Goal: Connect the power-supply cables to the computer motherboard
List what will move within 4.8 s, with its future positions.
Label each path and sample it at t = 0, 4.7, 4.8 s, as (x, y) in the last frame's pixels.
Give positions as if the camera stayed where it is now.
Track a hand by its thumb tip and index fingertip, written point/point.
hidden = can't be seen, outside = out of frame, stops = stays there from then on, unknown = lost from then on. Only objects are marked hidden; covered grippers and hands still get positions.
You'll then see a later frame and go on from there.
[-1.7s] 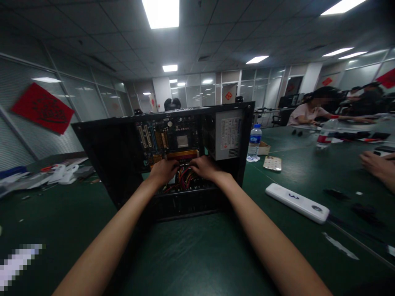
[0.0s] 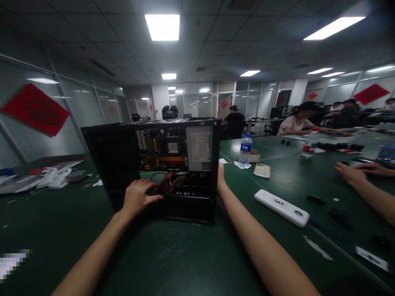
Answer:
open black computer case: (162, 169) hidden (171, 173)
multicolored power cable bundle with connector: (168, 181) (184, 185) (183, 185)
left hand: (164, 195)/(158, 187) (172, 194)/(175, 187) (173, 194)/(175, 191)

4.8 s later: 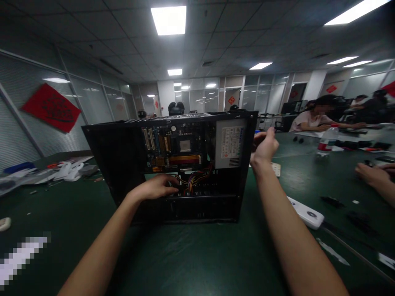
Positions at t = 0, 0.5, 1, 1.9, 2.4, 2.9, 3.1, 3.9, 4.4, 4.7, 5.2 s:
multicolored power cable bundle with connector: (189, 181) (183, 178) (181, 178) (181, 177) (182, 178) (183, 180) (186, 183) (187, 182) (182, 177) (183, 178) (183, 180)
left hand: (179, 190)/(181, 187) (181, 172)/(182, 174) (177, 176)/(181, 169) (177, 172)/(177, 166) (181, 172)/(178, 167) (178, 174)/(177, 169) (182, 186)/(183, 180) (184, 186)/(184, 182) (176, 168)/(174, 164) (182, 178)/(183, 169) (178, 180)/(187, 171)
right hand: (272, 127)/(257, 138) (181, 163)/(182, 158) (182, 170)/(176, 165) (182, 170)/(177, 166) (183, 172)/(179, 166) (206, 208)/(199, 207) (210, 207)/(201, 201) (214, 204)/(208, 199) (190, 170)/(176, 160) (189, 173)/(183, 169) (193, 173)/(186, 169)

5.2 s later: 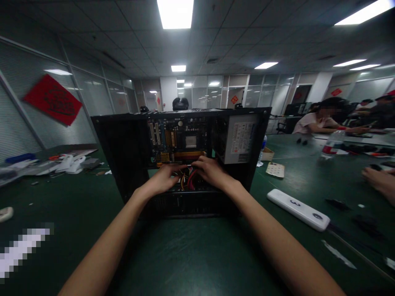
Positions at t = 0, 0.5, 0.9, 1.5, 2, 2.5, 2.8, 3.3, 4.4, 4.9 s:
left hand: (183, 176)/(191, 167) (184, 171)/(187, 170) (185, 170)/(187, 169) (184, 169)/(186, 170) (183, 168)/(183, 168) (183, 169)/(183, 169) (182, 167)/(183, 169) (183, 168)/(183, 169) stops
right hand: (197, 170)/(190, 166) (198, 171)/(193, 168) (199, 172)/(194, 170) (197, 173)/(195, 174) (196, 174)/(194, 173) (196, 174)/(194, 173) (196, 173)/(194, 173) (196, 174)/(194, 173) (197, 173)/(194, 172) (197, 166)/(194, 166)

